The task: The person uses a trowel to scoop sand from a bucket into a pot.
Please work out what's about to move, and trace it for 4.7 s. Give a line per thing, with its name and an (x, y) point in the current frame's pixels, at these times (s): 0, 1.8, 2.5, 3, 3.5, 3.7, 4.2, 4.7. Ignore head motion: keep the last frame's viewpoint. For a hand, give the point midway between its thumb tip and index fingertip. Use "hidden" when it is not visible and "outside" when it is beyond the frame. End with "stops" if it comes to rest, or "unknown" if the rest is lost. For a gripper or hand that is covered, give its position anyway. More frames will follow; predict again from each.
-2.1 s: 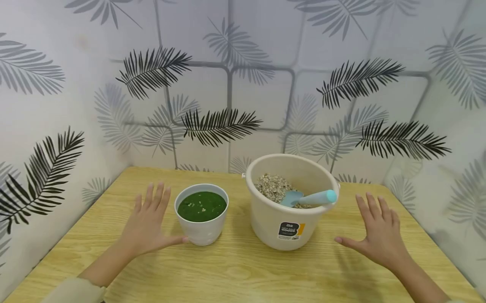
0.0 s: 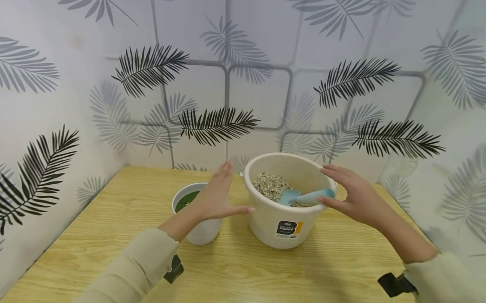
light blue plastic trowel: (302, 198) hidden (293, 199) (293, 199) (290, 198) (290, 196) (287, 196) (283, 188)
left hand: (243, 182) (260, 179) stops

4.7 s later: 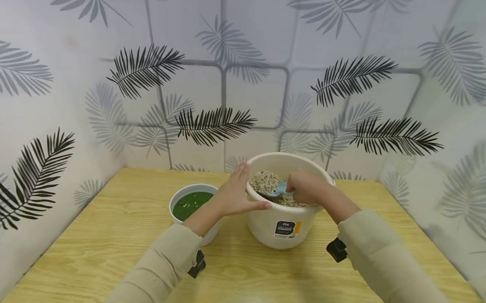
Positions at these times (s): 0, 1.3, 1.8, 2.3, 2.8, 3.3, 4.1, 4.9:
light blue plastic trowel: (281, 188) (284, 180) (288, 179) (294, 176) (296, 178) (297, 180) (299, 181) (301, 183)
right hand: (295, 193) (292, 187) (296, 184) (300, 182) (302, 183) (304, 185) (306, 187) (308, 190)

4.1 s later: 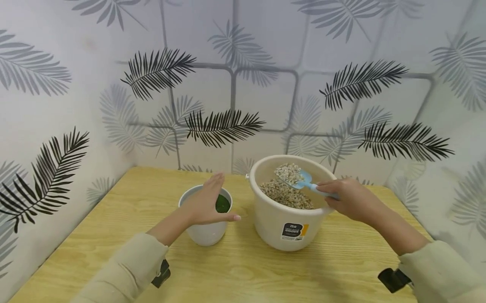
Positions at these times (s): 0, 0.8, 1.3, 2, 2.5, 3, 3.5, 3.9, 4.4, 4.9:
light blue plastic trowel: (308, 183) (309, 185) (309, 185) (305, 187) (300, 186) (289, 186) (270, 188) (257, 191) (234, 200) (222, 204)
left hand: (234, 191) (207, 197) (202, 198) (198, 200) (197, 201) unknown
right hand: (315, 189) (316, 192) (317, 191) (314, 193) (309, 193) (297, 192) (283, 195) (270, 196) (251, 204) (241, 208)

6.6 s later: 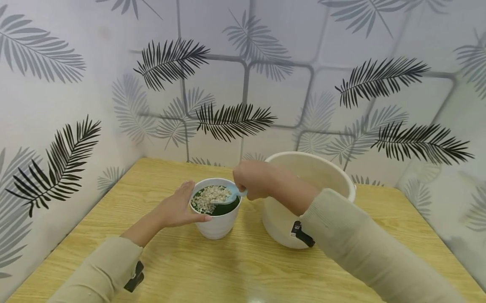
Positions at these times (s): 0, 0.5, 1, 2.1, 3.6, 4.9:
light blue plastic trowel: (232, 193) (234, 191) (234, 191) (237, 191) (280, 172) (317, 189)
left hand: (207, 194) (207, 194) (206, 194) (207, 194) (213, 188) (255, 182)
right hand: (251, 183) (254, 183) (254, 185) (259, 195) (298, 181) (327, 195)

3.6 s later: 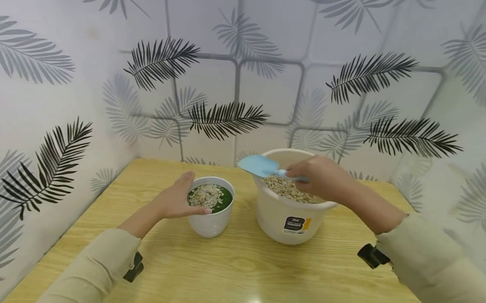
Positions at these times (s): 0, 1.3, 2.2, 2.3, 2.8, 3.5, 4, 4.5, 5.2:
light blue plastic trowel: (270, 169) (308, 185) (313, 193) (312, 195) (310, 201) (304, 200) (294, 187) (296, 178) (296, 177)
left hand: (206, 187) (247, 180) (266, 173) stops
right hand: (288, 177) (318, 191) (326, 186) (325, 186) (319, 188) (312, 191) (308, 187) (302, 183) (303, 184)

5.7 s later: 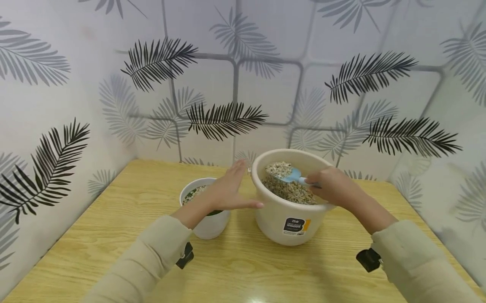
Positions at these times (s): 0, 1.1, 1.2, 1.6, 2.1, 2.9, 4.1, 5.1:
light blue plastic trowel: (297, 177) (299, 176) (299, 175) (296, 176) (297, 178) (299, 179) (295, 181) (261, 185)
left hand: (255, 178) (214, 189) (212, 190) (203, 193) unknown
right hand: (303, 184) (306, 182) (306, 181) (304, 183) (304, 186) (306, 187) (305, 190) (275, 191)

